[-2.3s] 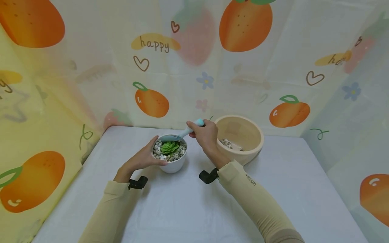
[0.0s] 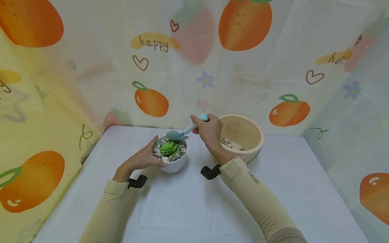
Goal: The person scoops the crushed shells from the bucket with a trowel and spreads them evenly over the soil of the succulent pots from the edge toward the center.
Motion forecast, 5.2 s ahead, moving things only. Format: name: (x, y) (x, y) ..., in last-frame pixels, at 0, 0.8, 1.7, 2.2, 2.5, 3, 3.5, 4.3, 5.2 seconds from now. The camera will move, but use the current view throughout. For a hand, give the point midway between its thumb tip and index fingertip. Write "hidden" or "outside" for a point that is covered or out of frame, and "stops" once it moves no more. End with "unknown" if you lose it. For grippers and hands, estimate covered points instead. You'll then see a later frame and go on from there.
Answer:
light blue trowel: (186, 131) (187, 131) (188, 132) (189, 130) (190, 129) (195, 127) (206, 121) (235, 114) (244, 121)
right hand: (191, 119) (192, 117) (195, 117) (196, 117) (196, 117) (201, 115) (213, 110) (244, 103) (250, 110)

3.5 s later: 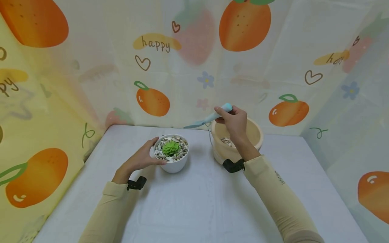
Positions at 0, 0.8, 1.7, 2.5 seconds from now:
light blue trowel: (207, 120) (235, 113) (244, 120) (239, 131)
right hand: (213, 109) (244, 102) (250, 109) (243, 120)

